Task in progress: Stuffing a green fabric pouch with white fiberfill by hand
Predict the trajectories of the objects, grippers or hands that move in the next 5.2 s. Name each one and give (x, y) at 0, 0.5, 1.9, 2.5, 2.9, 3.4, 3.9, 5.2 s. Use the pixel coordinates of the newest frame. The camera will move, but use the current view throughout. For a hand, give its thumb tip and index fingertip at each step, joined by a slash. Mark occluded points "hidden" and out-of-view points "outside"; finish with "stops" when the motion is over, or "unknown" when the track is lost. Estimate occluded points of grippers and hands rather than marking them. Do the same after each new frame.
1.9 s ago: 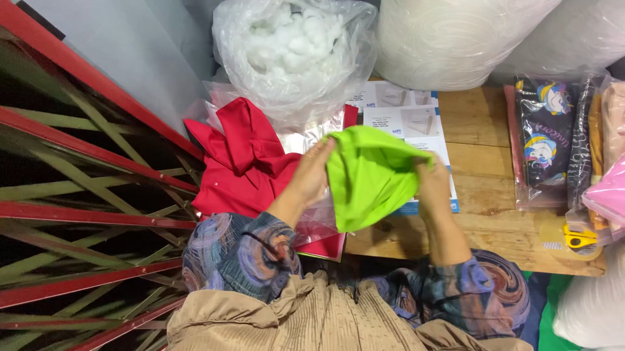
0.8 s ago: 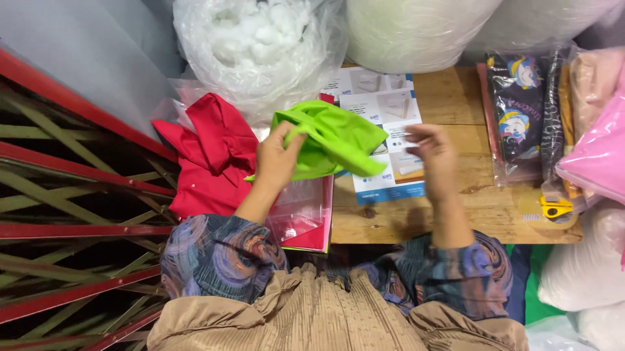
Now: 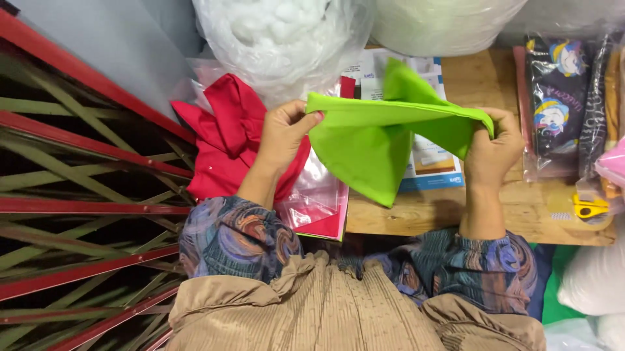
green fabric pouch: (386, 132) (375, 151) (413, 144) (399, 134) (392, 134) (389, 130) (388, 135) (379, 140)
left hand: (318, 119)/(318, 118) (332, 128)/(329, 121) (294, 119)/(297, 116) (355, 165)/(357, 152) (355, 167)/(360, 159) (349, 157)/(353, 154) (350, 162)/(355, 157) (264, 98)/(266, 94)
right hand: (479, 126)/(478, 114) (381, 151)/(399, 128) (530, 117)/(546, 106) (368, 165)/(368, 155) (365, 165)/(368, 162) (379, 149)/(379, 151) (369, 164)/(366, 154) (484, 125)/(488, 125)

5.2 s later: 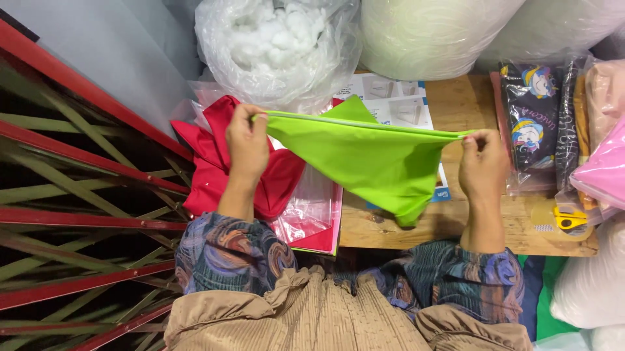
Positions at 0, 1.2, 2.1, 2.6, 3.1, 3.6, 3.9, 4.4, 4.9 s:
green fabric pouch: (371, 156) (368, 154) (372, 151) (369, 154) (367, 159) (401, 165) (392, 160) (374, 155) (397, 161)
left hand: (263, 118)/(265, 115) (300, 160)/(292, 163) (302, 138)/(307, 138) (328, 147)/(316, 156) (306, 135)/(305, 139) (322, 181)/(318, 156) (312, 136)/(324, 132) (294, 146)/(291, 115) (317, 135)/(323, 135)
right hand: (468, 142)/(471, 141) (451, 153)/(456, 146) (418, 166)/(431, 160) (391, 179)/(417, 155) (438, 169)/(430, 152) (474, 142)/(464, 139) (470, 147)/(465, 137) (464, 148)/(453, 142) (481, 160)/(490, 134)

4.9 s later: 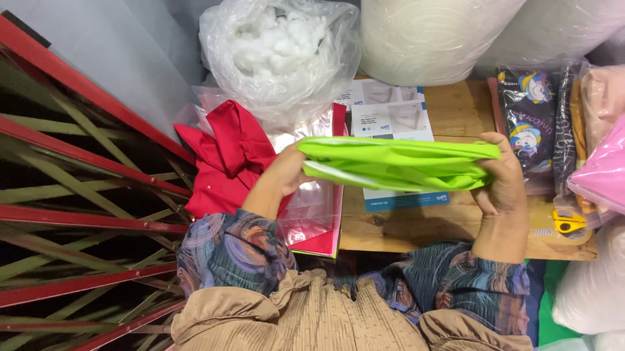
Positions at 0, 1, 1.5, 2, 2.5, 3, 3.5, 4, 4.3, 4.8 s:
green fabric pouch: (395, 164) (399, 173) (369, 162) (404, 170) (375, 166) (398, 171) (366, 160) (358, 182) stops
left hand: (317, 138)/(323, 139) (321, 165)/(329, 163) (317, 158)/(320, 134) (322, 169)/(328, 167) (315, 156)/(320, 140) (320, 168)/(325, 167) (294, 135)/(308, 125) (311, 176)/(304, 154) (327, 181)/(329, 179) (314, 187)/(322, 171)
right hand: (477, 162)/(486, 137) (467, 155)/(468, 145) (446, 172)/(436, 161) (481, 153)/(473, 141) (445, 174)/(441, 160) (475, 158)/(466, 145) (444, 164)/(442, 142) (400, 175)/(418, 157) (393, 177)/(391, 167) (386, 199)/(386, 169)

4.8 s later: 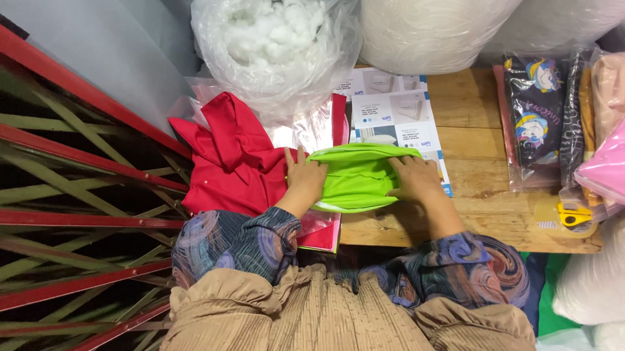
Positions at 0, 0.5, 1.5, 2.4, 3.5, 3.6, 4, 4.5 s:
left hand: (316, 180)/(324, 164) (310, 171)/(314, 169) (329, 175)/(331, 176) (317, 180)/(321, 174) (326, 165)/(328, 160) (321, 165)/(324, 158) (317, 199)/(315, 164) (338, 197)/(332, 157)
right hand: (390, 193)/(391, 162) (415, 170)/(411, 161) (411, 171)/(406, 167) (382, 181)/(376, 168) (401, 162)/(399, 150) (394, 163)/(392, 155) (390, 174)/(387, 150) (387, 187)/(382, 159)

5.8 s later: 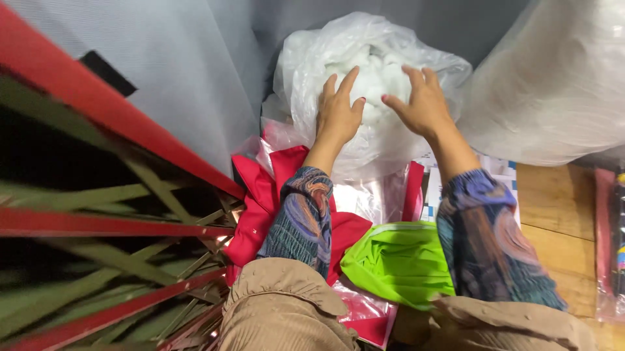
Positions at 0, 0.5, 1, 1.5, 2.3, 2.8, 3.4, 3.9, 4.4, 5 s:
handful of white fiberfill: (373, 96) (359, 119) (405, 102) (404, 239) (433, 280) (421, 281) (408, 269) (417, 275) (395, 249) (423, 278)
left hand: (360, 103)/(356, 69) (343, 132)/(348, 117) (399, 128)/(387, 82) (408, 227)/(406, 212) (437, 274)/(434, 253) (412, 275)/(421, 263) (406, 265)/(415, 250) (423, 275)/(427, 257) (389, 244)/(392, 223) (422, 274)/(426, 256)
right hand: (386, 99)/(406, 68) (364, 130)/(366, 114) (406, 128)/(406, 95) (400, 277)/(406, 238) (487, 276)/(440, 254) (459, 277)/(456, 270) (455, 280)/(455, 277) (417, 302)/(420, 276) (475, 284)/(473, 275) (445, 315)/(448, 254)

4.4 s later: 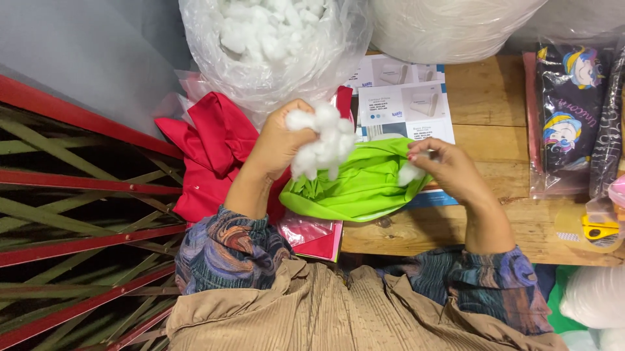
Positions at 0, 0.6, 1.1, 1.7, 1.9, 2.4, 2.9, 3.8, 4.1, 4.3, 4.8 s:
handful of white fiberfill: (322, 140) (356, 164) (343, 161) (324, 154) (342, 168) (350, 171) (353, 174) (331, 157) (333, 162) (348, 161) (350, 160)
left hand: (315, 136)/(313, 115) (353, 160)/(355, 142) (340, 161)/(346, 146) (324, 153)/(328, 138) (342, 170)/(348, 154) (345, 180)/(356, 163) (345, 180)/(352, 164) (330, 161)/(336, 148) (336, 162)/(340, 146) (345, 159)/(348, 137) (342, 157)/(346, 137)
right hand: (409, 161)/(408, 154) (374, 189)/(379, 138) (401, 158)/(395, 143) (395, 168)/(388, 149) (385, 187)/(371, 171) (404, 175)/(394, 158) (375, 179)/(369, 168) (366, 188)/(355, 171) (369, 173)/(358, 160) (391, 142)/(372, 136) (400, 152)/(399, 144)

